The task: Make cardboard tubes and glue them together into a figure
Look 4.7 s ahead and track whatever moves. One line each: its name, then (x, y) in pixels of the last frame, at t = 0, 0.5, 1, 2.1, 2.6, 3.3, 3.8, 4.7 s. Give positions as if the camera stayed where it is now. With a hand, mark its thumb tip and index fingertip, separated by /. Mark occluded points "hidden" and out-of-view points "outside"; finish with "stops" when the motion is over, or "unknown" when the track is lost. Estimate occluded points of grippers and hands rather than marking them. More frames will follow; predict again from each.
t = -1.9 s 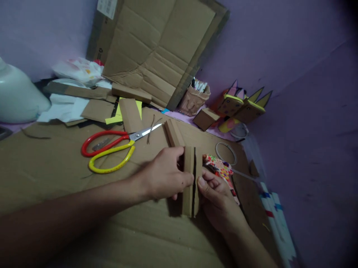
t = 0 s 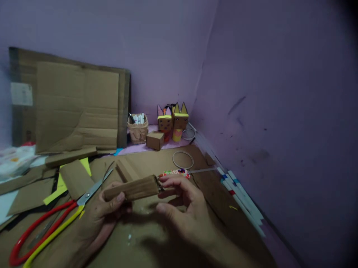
folded cardboard tube: (133, 190) (139, 193) (141, 233) (149, 247) outside (143, 208) (143, 203) (138, 193)
left hand: (131, 194)/(125, 194) (138, 199)/(132, 200) unknown
right hand: (156, 205)/(164, 188) (157, 200)/(162, 193) (156, 201)/(170, 204) outside (146, 248)/(159, 247) (161, 193)/(170, 184) (158, 193)/(162, 183) (177, 186)/(185, 188)

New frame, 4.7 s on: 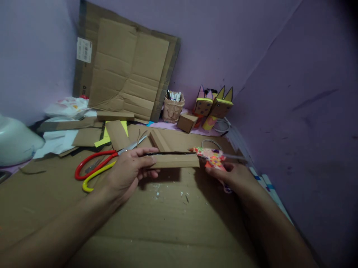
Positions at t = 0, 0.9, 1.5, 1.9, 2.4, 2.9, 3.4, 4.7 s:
folded cardboard tube: (173, 159) (170, 159) (171, 163) (169, 165) (168, 166) (172, 160) (173, 160) (165, 157)
floral hot glue gun: (211, 158) (210, 164) (207, 168) (201, 173) (199, 174) (211, 166) (224, 154) (211, 163)
left hand: (157, 161)/(158, 152) (160, 161)/(158, 149) (166, 164)/(160, 150) (168, 169)/(164, 153) (168, 171)/(165, 152) (167, 168)/(159, 149) (166, 167)/(159, 150) (163, 164)/(156, 148)
right hand: (207, 167)/(213, 172) (202, 181)/(203, 180) (198, 186)/(199, 184) (192, 193)/(196, 195) (190, 194)/(189, 191) (200, 184)/(202, 184) (214, 164)/(212, 167) (203, 177)/(202, 176)

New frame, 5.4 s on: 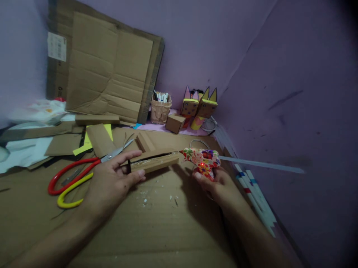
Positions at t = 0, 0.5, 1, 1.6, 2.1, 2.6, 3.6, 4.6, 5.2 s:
folded cardboard tube: (154, 162) (156, 168) (154, 163) (154, 163) (157, 167) (159, 170) (162, 174) (164, 180) (160, 201)
floral hot glue gun: (202, 159) (208, 154) (181, 182) (180, 185) (209, 150) (194, 155) (195, 158) stops
left hand: (149, 170)/(141, 153) (147, 175)/(143, 159) (147, 177)/(145, 157) (146, 178)/(148, 156) (148, 176)/(145, 158) (146, 175)/(144, 161) (148, 176)/(148, 165) (147, 179)/(146, 170) (137, 209)/(146, 192)
right hand: (194, 173)/(194, 174) (198, 164)/(201, 162) (172, 201)/(164, 184) (169, 200)/(163, 186) (196, 166)/(198, 171) (196, 163)/(200, 152) (179, 179)/(182, 166) (177, 194)/(183, 164) (173, 213)/(176, 188)

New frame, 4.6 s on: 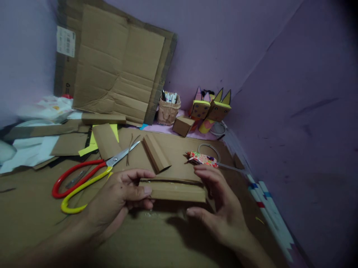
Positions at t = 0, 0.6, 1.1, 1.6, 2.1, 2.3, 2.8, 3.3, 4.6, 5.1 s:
folded cardboard tube: (173, 191) (168, 213) (165, 217) (164, 216) (165, 214) (165, 218) (163, 224) (164, 186) (160, 222) (166, 206)
left hand: (155, 189)/(153, 177) (143, 220)/(152, 202) (152, 215)/(161, 214) (153, 224)/(170, 216) (155, 225)/(167, 218) (156, 222)/(165, 216) (151, 237)/(160, 217) (153, 179)/(148, 198) (167, 207)/(171, 197) (163, 215)/(169, 212)
right hand: (188, 209)/(195, 174) (181, 227)/(185, 200) (180, 223)/(171, 215) (167, 248)/(166, 217) (162, 246)/(162, 216) (165, 245)/(162, 217) (178, 229)/(167, 226) (211, 173)/(195, 168) (188, 191)/(188, 202) (179, 215)/(174, 197)

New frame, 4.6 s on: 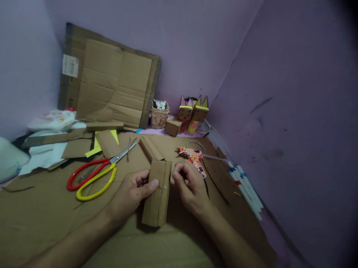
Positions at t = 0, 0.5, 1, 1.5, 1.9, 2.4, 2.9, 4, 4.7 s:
folded cardboard tube: (158, 194) (161, 180) (162, 193) (161, 197) (164, 194) (165, 194) (167, 193) (151, 181) (157, 178)
left hand: (161, 181)/(165, 178) (159, 187)/(163, 185) (153, 192)/(164, 191) (152, 196)/(167, 194) (156, 196)/(167, 196) (158, 196)/(169, 197) (159, 195)/(169, 200) (153, 168)/(153, 170) (165, 180)/(161, 181)
right hand: (176, 170)/(177, 178) (170, 184)/(166, 173) (172, 197)/(167, 189) (171, 199)/(167, 194) (172, 197)/(170, 192) (173, 201)/(171, 191) (177, 205)/(177, 183) (165, 176)/(163, 184) (159, 176)/(160, 189)

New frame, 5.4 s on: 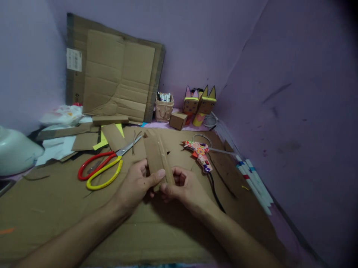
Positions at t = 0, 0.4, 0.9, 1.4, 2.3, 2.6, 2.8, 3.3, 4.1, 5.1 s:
folded cardboard tube: (159, 164) (153, 170) (155, 172) (162, 164) (171, 170) (170, 180) (170, 182) (167, 181) (169, 180) (164, 174)
left hand: (168, 169)/(163, 168) (160, 165)/(156, 157) (156, 157)/(153, 155) (155, 164)/(148, 158) (153, 173)/(159, 161) (150, 181)/(165, 181) (150, 184)/(165, 186) (149, 184)/(165, 187) (158, 190)/(173, 175) (150, 184)/(165, 161)
right hand: (159, 188)/(162, 180) (164, 195)/(162, 189) (164, 193)/(165, 191) (177, 166)/(180, 162) (183, 176)/(188, 170) (179, 183)/(178, 182) (177, 183)/(174, 184) (175, 181)/(171, 189) (177, 183)/(175, 189) (175, 181)/(177, 178)

